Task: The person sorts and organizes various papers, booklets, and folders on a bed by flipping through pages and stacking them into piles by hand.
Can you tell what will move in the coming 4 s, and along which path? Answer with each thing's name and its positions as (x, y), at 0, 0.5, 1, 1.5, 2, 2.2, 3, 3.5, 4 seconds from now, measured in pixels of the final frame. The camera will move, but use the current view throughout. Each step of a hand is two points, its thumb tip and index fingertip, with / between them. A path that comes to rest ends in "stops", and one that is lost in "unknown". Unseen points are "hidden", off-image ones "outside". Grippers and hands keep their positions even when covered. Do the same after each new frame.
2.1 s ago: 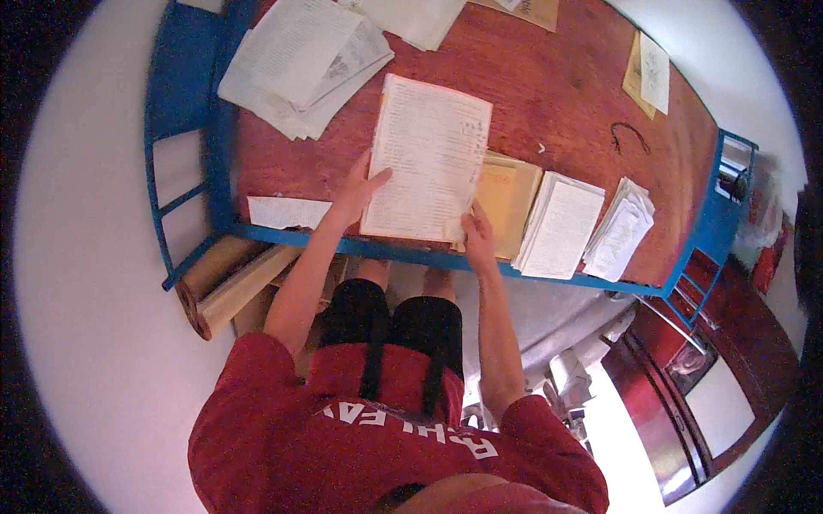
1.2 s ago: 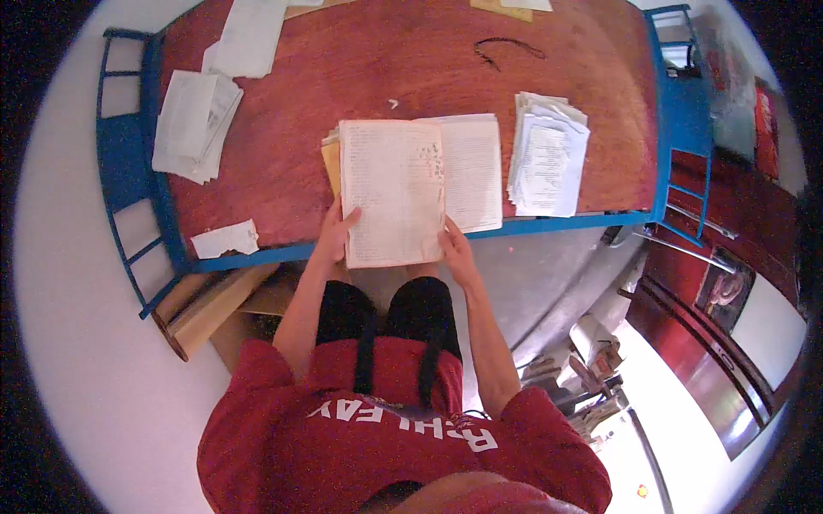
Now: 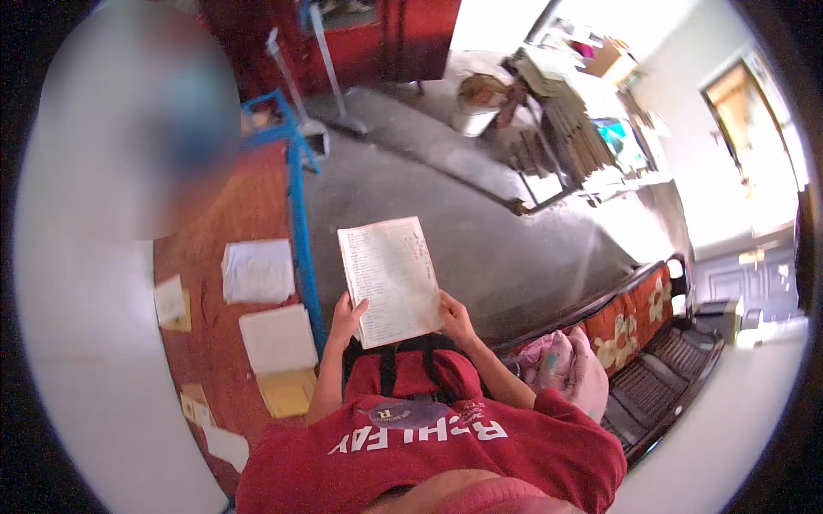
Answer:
printed workbook with red and white back cover: (390, 280) (506, 201) (563, 138) (597, 118) (620, 131) (620, 136) (614, 139) (614, 139) (619, 133)
crumpled white wiping cloth: hidden (630, 152) (630, 152) (633, 146) (648, 142) (618, 121) (635, 147) (625, 137) (617, 118)
left hand: (366, 302)/(363, 292) (478, 214)/(474, 200) (541, 129)/(541, 124) (580, 106)/(579, 104) (605, 118)/(606, 118) (595, 129)/(595, 125) (594, 127)/(593, 125) stops
right hand: (438, 305)/(431, 292) (534, 242)/(531, 231) (577, 175)/(575, 173) (619, 153)/(629, 151) (644, 147)/(645, 149) (613, 132)/(617, 121) (629, 154)/(632, 149) (621, 146)/(622, 140) (613, 129)/(613, 119)

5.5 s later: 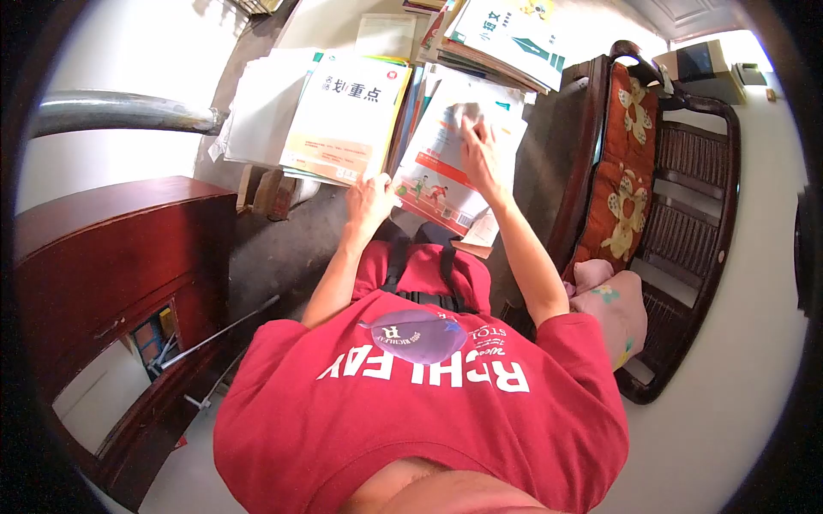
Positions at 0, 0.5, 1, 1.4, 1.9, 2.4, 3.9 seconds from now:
printed workbook with red and white back cover: (457, 159) (456, 155) (466, 157) (468, 157) (462, 161) (464, 162) (411, 144)
crumpled white wiping cloth: (467, 116) (455, 97) (470, 143) (473, 172) (469, 120) (484, 136) (479, 185)
left hand: (398, 182)/(387, 188) (398, 180)/(388, 185) (399, 182)/(389, 186) (401, 182)/(389, 188) (396, 179)/(386, 187) (395, 179)/(387, 186) (374, 188)/(385, 202)
right hand: (468, 143)/(466, 122) (460, 128)/(452, 108) (468, 180)/(467, 160) (464, 203)/(461, 187) (463, 141)/(460, 126) (477, 163)/(472, 149) (483, 180)/(482, 162)

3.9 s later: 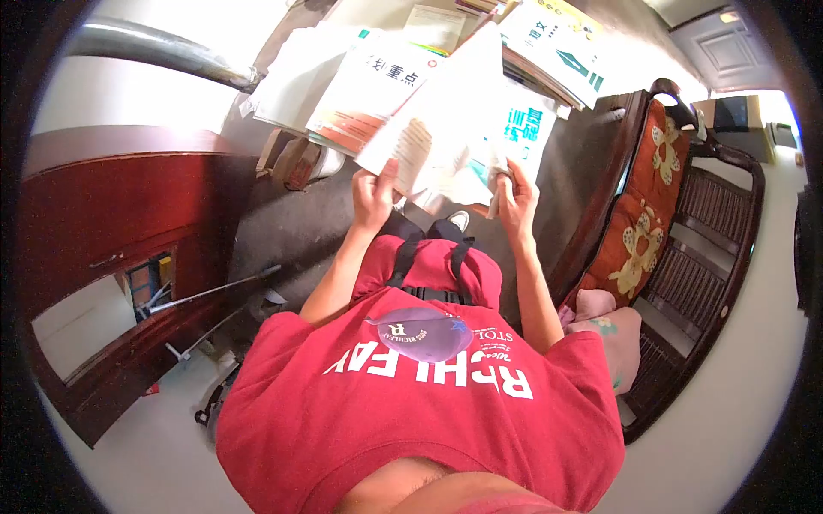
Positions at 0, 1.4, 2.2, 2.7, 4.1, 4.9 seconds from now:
printed workbook with red and white back cover: (435, 118) (332, 72) (402, 303) hidden hidden hidden
crumpled white wiping cloth: (496, 173) (418, 108) (468, 311) hidden hidden hidden
left hand: (392, 162)/(401, 179) (349, 123)/(351, 115) (473, 414)/(483, 416) (455, 458)/(455, 456) (459, 493)/(459, 490) (434, 488)/(432, 485)
right hand: (502, 178)/(505, 161) (442, 162)/(448, 138) (469, 402)/(475, 395) (446, 442)/(451, 438) (443, 483)/(444, 480) (419, 480)/(421, 478)

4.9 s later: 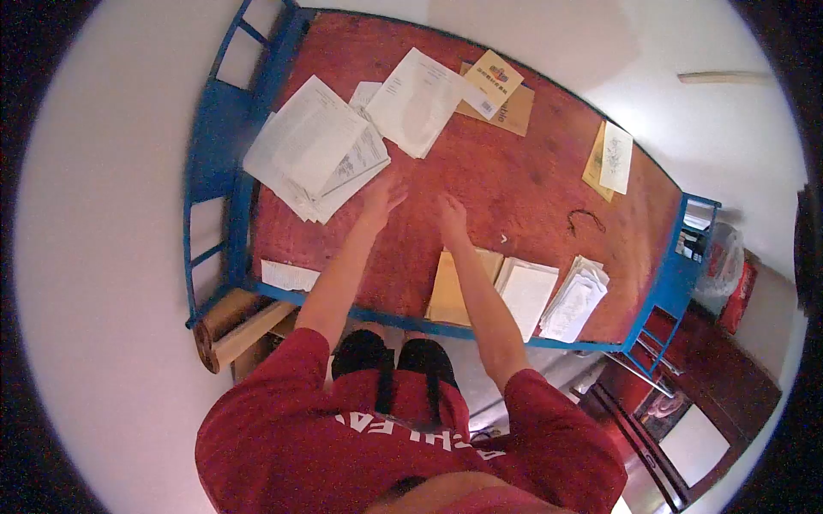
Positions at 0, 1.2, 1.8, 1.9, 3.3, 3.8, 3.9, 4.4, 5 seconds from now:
white paper form with blue writing: (415, 102) (454, 164) (475, 282) (472, 308) (545, 341) (579, 321) (576, 308) stops
left hand: (392, 175)/(397, 173) (392, 163)/(393, 164) (429, 292)/(433, 286) (430, 314)/(433, 309) (527, 358)/(524, 355) (565, 349)/(561, 342) (550, 330)/(545, 323) (548, 338)/(542, 335) (578, 272)/(576, 272)
right hand: (442, 198)/(437, 196) (468, 211)/(469, 211) (480, 334)/(480, 329) (475, 349)/(475, 347) (550, 376)/(549, 373) (585, 359)/(586, 355) (580, 352)/(585, 347) (561, 333)/(559, 328) (595, 301)/(590, 300)

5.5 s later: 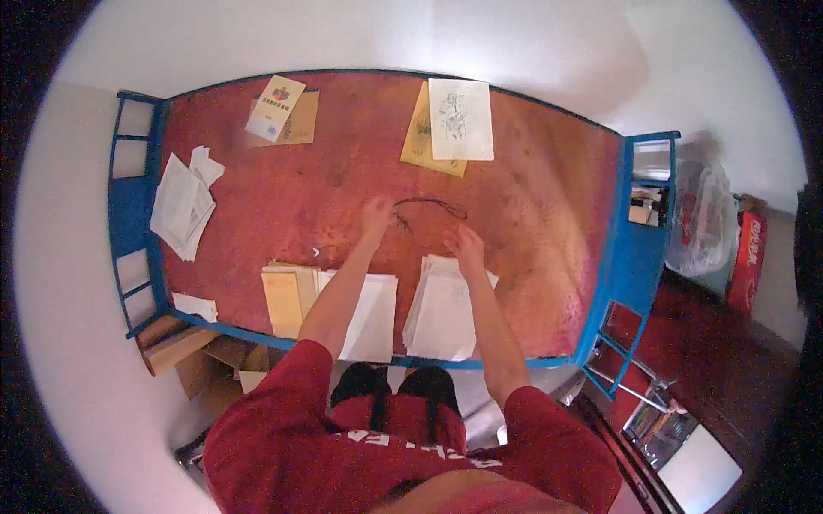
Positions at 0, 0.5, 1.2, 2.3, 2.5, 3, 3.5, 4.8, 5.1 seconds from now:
white sheet with a sketch: (460, 120) (460, 120) (451, 203) (355, 349) (354, 337) (355, 322) (354, 314) stops
yellow notebook with green print: (422, 134) (423, 129) (409, 210) (294, 350) (283, 349) (273, 346) (287, 339) (292, 308) (292, 308)
left hand: (391, 200)/(392, 200) (409, 154)/(401, 149) (386, 248)/(387, 250) (288, 379)/(293, 381) (272, 379)/(276, 381) (260, 379)/(264, 380) (266, 379)/(270, 380) (288, 413)/(288, 405) (281, 407)/(280, 401)
right hand: (456, 231)/(454, 229) (467, 168)/(466, 173) (462, 249)/(461, 253) (377, 381)/(376, 381) (369, 373)/(371, 373) (361, 363)/(362, 362) (324, 367)/(325, 365) unknown

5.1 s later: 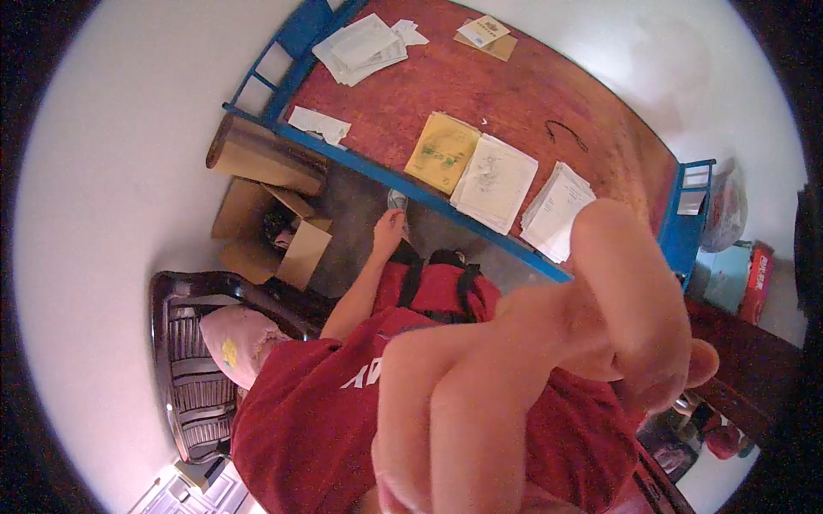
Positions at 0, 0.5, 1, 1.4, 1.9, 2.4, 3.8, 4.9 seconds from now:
small yellow and white booklet: (484, 31) (484, 31) (484, 31) (484, 31) (484, 31) (484, 30) (450, 96) (443, 150)
brown kraft notebook: (496, 46) (496, 46) (496, 46) (496, 46) (496, 46) (496, 45) (465, 63) (465, 63)
left hand: (400, 216)/(399, 212) (394, 157)/(397, 156) (399, 99)/(404, 102) (410, 83)/(416, 86) (447, 41)/(449, 44) (459, 40)/(456, 42) (420, 102)/(419, 103) (412, 147)/(410, 153)
right hand: (605, 420)/(539, 461) outside (447, 80)/(445, 84) (455, 83)/(449, 85) (481, 71)/(482, 72) (489, 50)/(487, 52) (455, 136)/(456, 140) (446, 180)/(448, 184)

